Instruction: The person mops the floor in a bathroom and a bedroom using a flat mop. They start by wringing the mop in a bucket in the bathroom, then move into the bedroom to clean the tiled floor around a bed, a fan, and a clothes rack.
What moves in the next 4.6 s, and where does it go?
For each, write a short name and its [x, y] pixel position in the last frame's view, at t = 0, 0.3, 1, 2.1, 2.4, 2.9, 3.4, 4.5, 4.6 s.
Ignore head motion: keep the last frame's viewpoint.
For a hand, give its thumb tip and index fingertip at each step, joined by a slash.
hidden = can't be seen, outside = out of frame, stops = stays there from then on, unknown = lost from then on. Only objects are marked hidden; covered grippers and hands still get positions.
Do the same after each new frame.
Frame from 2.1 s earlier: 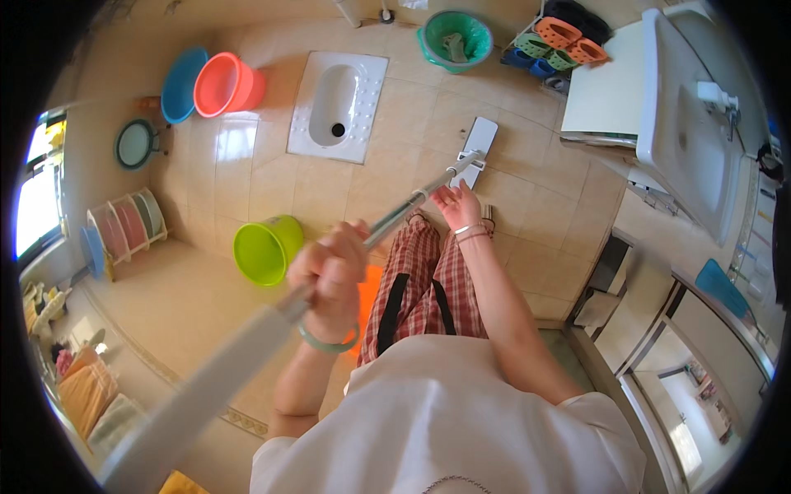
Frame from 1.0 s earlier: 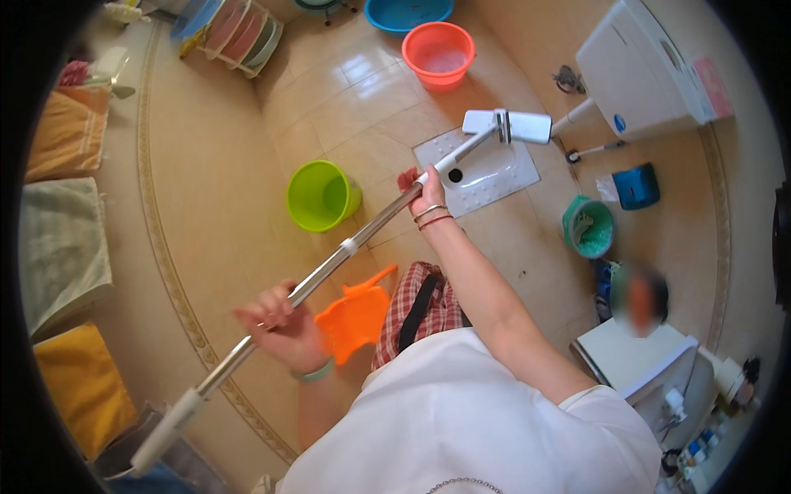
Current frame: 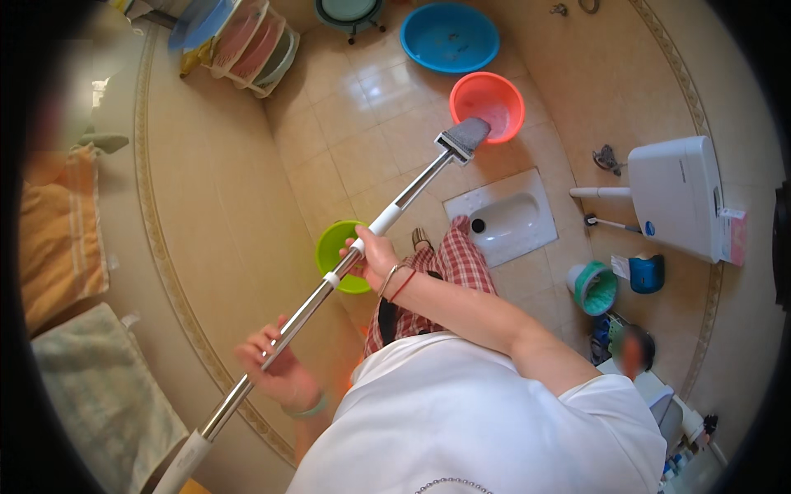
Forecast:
flat mop with silver and white handle: [332, 280] [346, 195] [436, 88] [501, 78] [493, 62] [495, 65] [505, 81] stops
left hand: [240, 351]/[263, 362] [236, 240]/[266, 253] [464, 57]/[447, 67] [501, 6]/[483, 20] [505, 9]/[480, 19] [514, 22]/[491, 22] [509, 21]/[483, 22] [522, 24]/[493, 23] [523, 21]/[492, 24]
right hand: [358, 225]/[355, 234] [373, 162]/[366, 172] [450, 87]/[443, 93] [478, 100]/[477, 105] [477, 82]/[475, 86] [476, 85]/[474, 88] [483, 103]/[482, 108] stops

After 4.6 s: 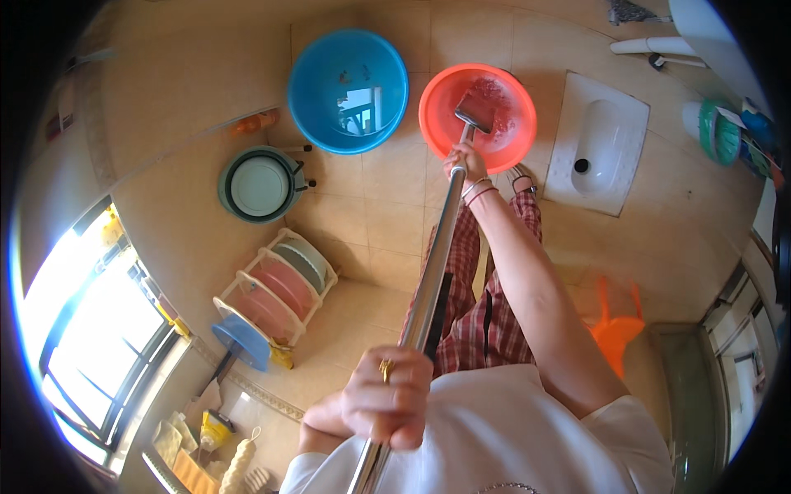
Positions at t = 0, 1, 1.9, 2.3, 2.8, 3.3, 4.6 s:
flat mop with silver and white handle: [457, 174] [416, 268] [450, 183] [412, 266] [399, 339] [392, 373] [384, 370]
left hand: [414, 430]/[400, 413] [395, 365]/[396, 355] [395, 403]/[398, 386] [385, 361]/[384, 358] [356, 492]/[344, 481] outside outside
right hand: [454, 140]/[460, 147] [425, 193]/[428, 205] [452, 144]/[458, 150] [423, 193]/[428, 205] [405, 230]/[412, 240] [398, 233]/[405, 238] [401, 210]/[405, 219]

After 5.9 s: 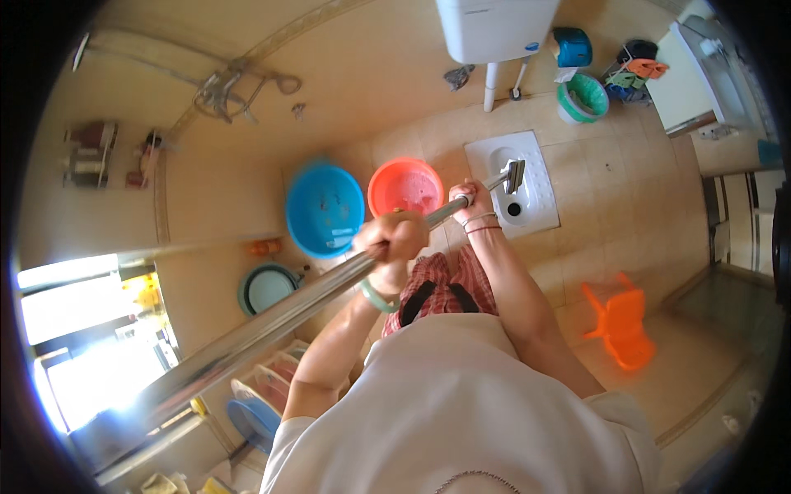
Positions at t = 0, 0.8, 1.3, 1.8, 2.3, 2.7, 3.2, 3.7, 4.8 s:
flat mop with silver and white handle: [459, 203] [512, 169] [501, 213] [545, 207] [670, 243] [714, 251] [746, 253] [768, 222] hidden
left hand: [405, 227]/[401, 248] [506, 202]/[499, 199] [498, 254]/[490, 248] [583, 199]/[563, 209] [709, 260]/[697, 268] [750, 263]/[745, 263] [771, 262]/[770, 258] unknown
right hand: [467, 176]/[475, 189] [523, 151]/[520, 160] [510, 196]/[502, 202] [539, 198]/[536, 200] [647, 220]/[645, 226] [689, 235]/[688, 236] [725, 242]/[724, 244] [749, 211]/[747, 212] [771, 217]/[770, 217]

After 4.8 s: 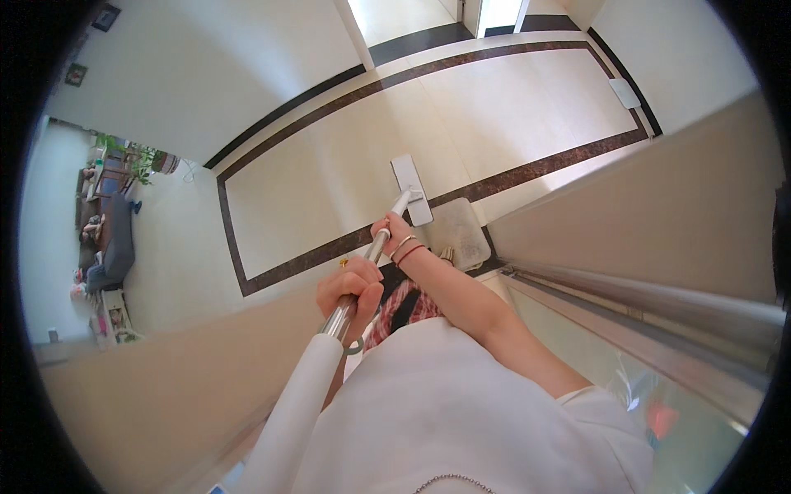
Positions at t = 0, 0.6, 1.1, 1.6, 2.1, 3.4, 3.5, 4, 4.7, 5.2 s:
flat mop with silver and white handle: [382, 236] [444, 90] [512, 48] [543, 14] outside outside outside outside outside outside
left hand: [382, 283]/[367, 299] [440, 52]/[423, 58] [516, 11]/[502, 9] outside outside outside outside outside outside outside
right hand: [384, 210]/[386, 216] [446, 103]/[448, 108] [504, 69]/[507, 73] [531, 35]/[533, 39] [557, 6]/[559, 9] outside outside outside outside outside

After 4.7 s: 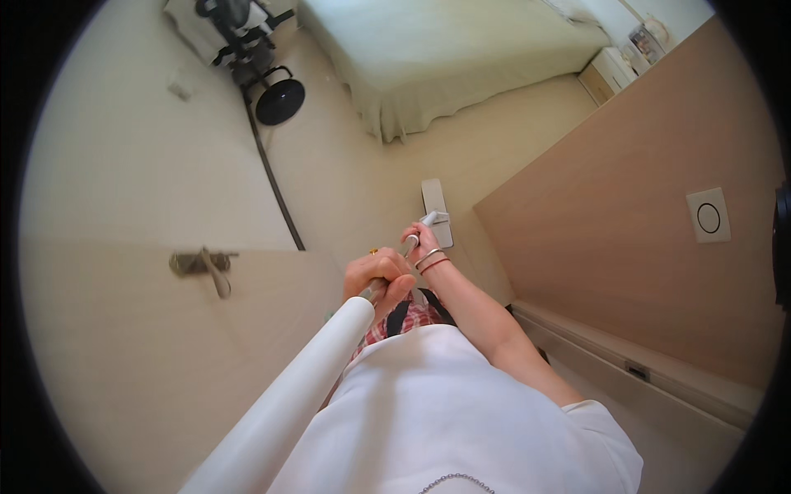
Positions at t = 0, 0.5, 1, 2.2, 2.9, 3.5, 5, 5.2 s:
flat mop with silver and white handle: [412, 241] [404, 158] [331, 125] [269, 11] outside outside outside outside
left hand: [415, 280]/[396, 288] [394, 121]/[381, 136] [314, 73]/[308, 85] outside outside outside outside outside
right hand: [410, 222]/[415, 227] [407, 169]/[411, 172] [336, 147]/[341, 148] [275, 35]/[277, 35] [273, 5]/[273, 5] outside outside outside

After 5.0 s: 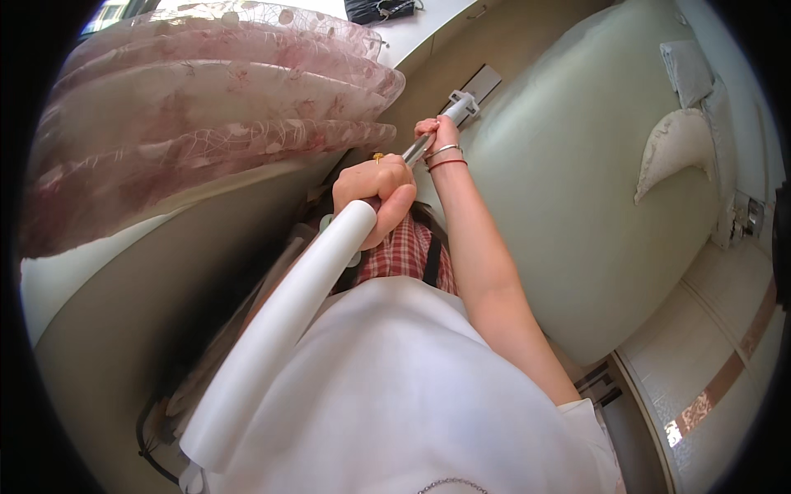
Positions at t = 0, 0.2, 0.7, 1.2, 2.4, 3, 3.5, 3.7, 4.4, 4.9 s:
flat mop with silver and white handle: [418, 147] [446, 119] [544, 41] [553, 4] outside outside [519, 9] [504, 10] outside outside
left hand: [411, 182]/[385, 201] [444, 146]/[422, 161] [570, 46]/[553, 44] outside outside outside outside outside outside outside
right hand: [436, 110]/[438, 119] [460, 94]/[462, 103] [533, 40]/[536, 47] [544, 12]/[547, 15] outside outside [505, 19]/[498, 24] [495, 18]/[484, 37] outside outside

